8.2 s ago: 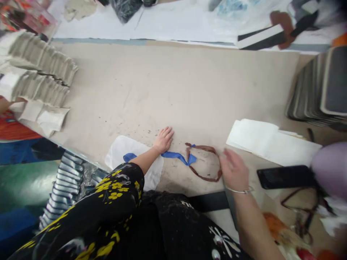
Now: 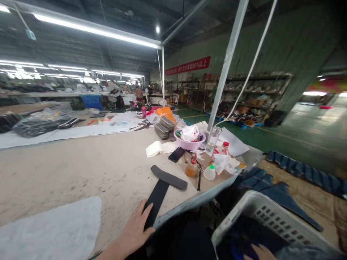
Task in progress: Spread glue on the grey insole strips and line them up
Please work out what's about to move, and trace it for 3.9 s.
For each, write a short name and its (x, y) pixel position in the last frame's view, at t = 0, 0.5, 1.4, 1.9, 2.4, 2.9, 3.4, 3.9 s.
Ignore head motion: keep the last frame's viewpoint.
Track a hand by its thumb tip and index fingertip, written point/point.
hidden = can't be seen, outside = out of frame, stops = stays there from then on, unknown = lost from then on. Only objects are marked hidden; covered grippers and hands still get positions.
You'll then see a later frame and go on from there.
stack of grey insole strips: (169, 178) (172, 180) (178, 180) (174, 185) (169, 186) (158, 194) (141, 186) (152, 184)
black fabric strip with beige backing: (156, 200) (151, 191) (142, 176) (173, 145) (180, 159) stops

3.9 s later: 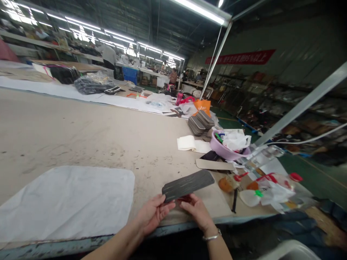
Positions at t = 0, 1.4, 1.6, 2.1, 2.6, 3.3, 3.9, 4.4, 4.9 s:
stack of grey insole strips: (188, 185) (195, 191) (193, 191) (212, 182) (194, 185) stops
single grey insole strip: hidden hidden hidden (122, 164) (119, 182) (120, 182) (114, 185) (137, 207) (132, 210)
black fabric strip with beige backing: (215, 165) (215, 165) (215, 165) (215, 165) (215, 165) (192, 157) (129, 208) (132, 210) (132, 210)
left hand: (166, 196)/(167, 196) (179, 215)/(178, 213) (170, 206)/(170, 201) (107, 178)/(105, 174) (98, 190)/(100, 185) (93, 190)/(100, 185) (86, 195)/(89, 177) (91, 222)/(108, 210) (101, 216)/(95, 226)
right hand: (183, 203)/(180, 194) (189, 214)/(183, 206) (192, 207)/(189, 203) (225, 200)/(226, 196) (213, 179)/(210, 169) (201, 163)/(197, 154) (148, 214)/(154, 191) (167, 224)/(161, 217) (162, 206)/(163, 205)

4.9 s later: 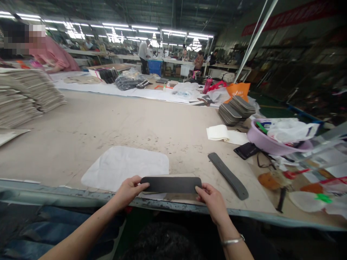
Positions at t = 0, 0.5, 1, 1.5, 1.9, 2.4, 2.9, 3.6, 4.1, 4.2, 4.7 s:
left hand: (150, 184)/(145, 190) (150, 180)/(144, 184) (150, 181)/(143, 186) (149, 181)/(144, 187) (149, 182)/(144, 187) (144, 178)/(143, 180) (147, 184)/(143, 180) (146, 183)/(143, 180) (147, 183)/(144, 180) (147, 183)/(144, 180) (189, 200)/(186, 179)
right hand: (197, 187)/(197, 187) (193, 181)/(195, 184) (194, 182)/(196, 183) (193, 182)/(197, 182) (193, 181)/(198, 182) (192, 181)/(197, 183) (193, 181)/(197, 182) (154, 198)/(158, 178) (167, 195)/(170, 177) (177, 192)/(179, 176) (186, 191)/(185, 178)

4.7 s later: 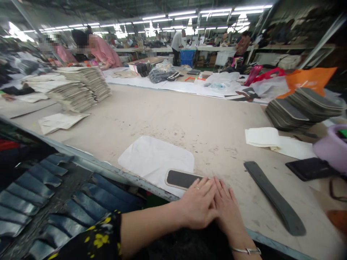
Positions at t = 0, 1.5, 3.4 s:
single grey insole strip: (195, 183) (191, 178) (205, 200)
black fabric strip with beige backing: (195, 183) (196, 182) (217, 213)
left hand: (215, 210)/(213, 184) (176, 185)/(179, 173) (234, 228)/(232, 220)
right hand: (210, 196)/(210, 182) (214, 191)/(223, 180) (251, 244)/(256, 210)

